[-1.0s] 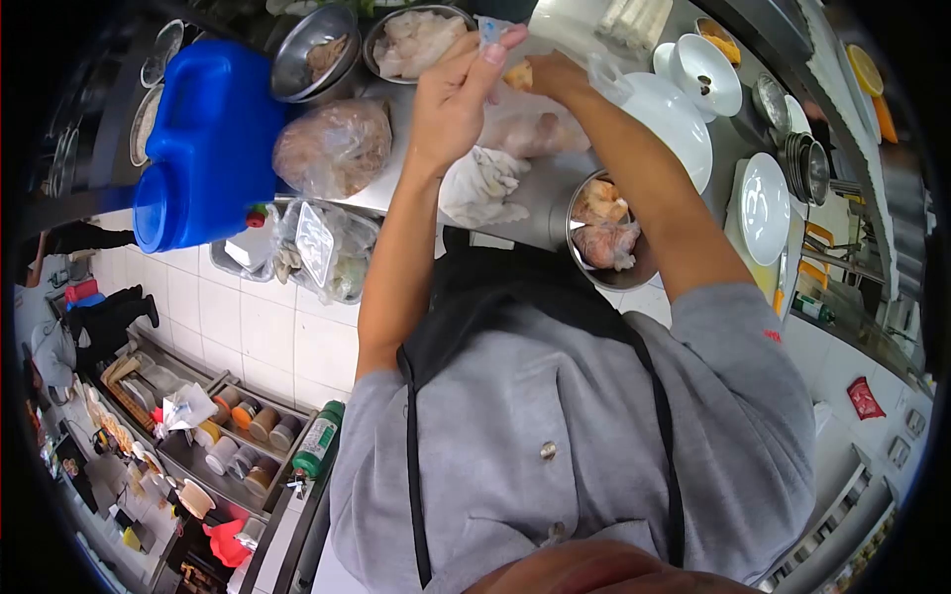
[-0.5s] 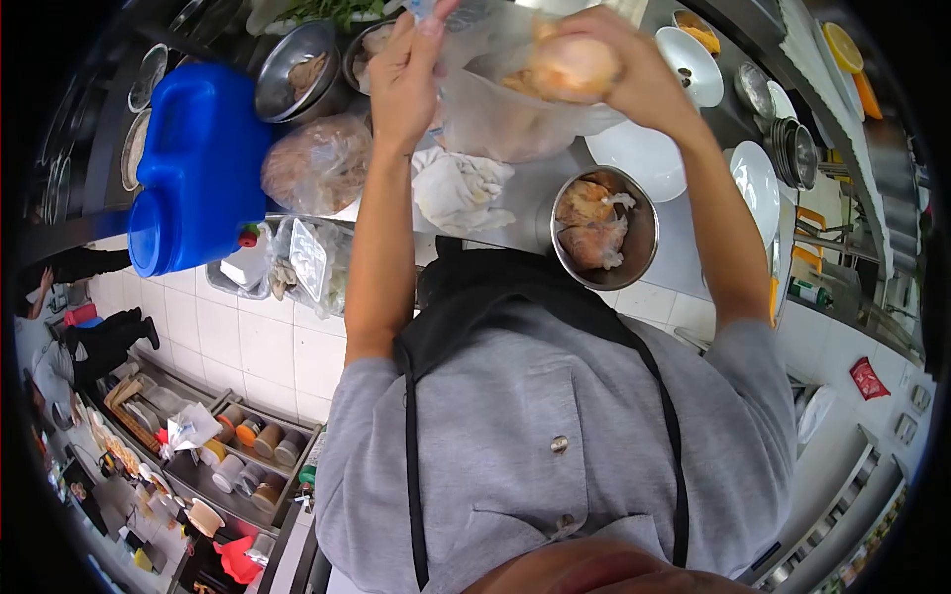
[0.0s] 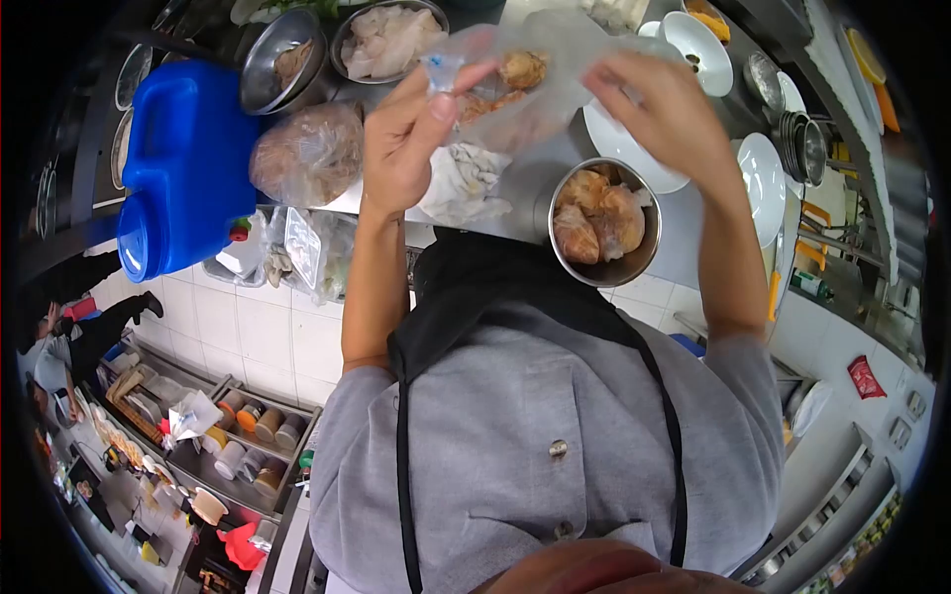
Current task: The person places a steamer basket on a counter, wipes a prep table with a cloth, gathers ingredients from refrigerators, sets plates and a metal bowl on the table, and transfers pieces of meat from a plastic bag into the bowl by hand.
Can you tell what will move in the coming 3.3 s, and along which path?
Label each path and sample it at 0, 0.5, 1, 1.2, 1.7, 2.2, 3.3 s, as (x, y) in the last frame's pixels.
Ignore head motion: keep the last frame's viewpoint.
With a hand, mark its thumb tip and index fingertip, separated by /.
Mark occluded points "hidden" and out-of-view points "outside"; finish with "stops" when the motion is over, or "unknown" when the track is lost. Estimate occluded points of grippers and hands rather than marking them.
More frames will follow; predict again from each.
clear plastic bag: (528, 82) (488, 114) (553, 72) (554, 88) (504, 115) (528, 108) (488, 103)
yellowish chicken piece: (522, 70) (508, 70) (648, 192) (591, 220) stops
chicken drumstick: (490, 104) (475, 111) (524, 102) (536, 113) (505, 122) (667, 169) (599, 212)
small pink meat piece: hidden hidden (497, 103) (508, 117) (472, 134) (492, 123) (494, 103)
left hand: (443, 94)/(479, 85) (433, 92)/(438, 58) (471, 98)/(509, 42) (460, 155)/(508, 93) (444, 161)/(469, 103) (437, 126)/(449, 57) (421, 110)/(411, 44)
right hand: (592, 106)/(576, 85) (499, 91)/(487, 79) (640, 212)/(636, 162) (610, 182)/(597, 144) (522, 132)/(494, 97) (710, 219)/(714, 180) (494, 95)/(495, 77)

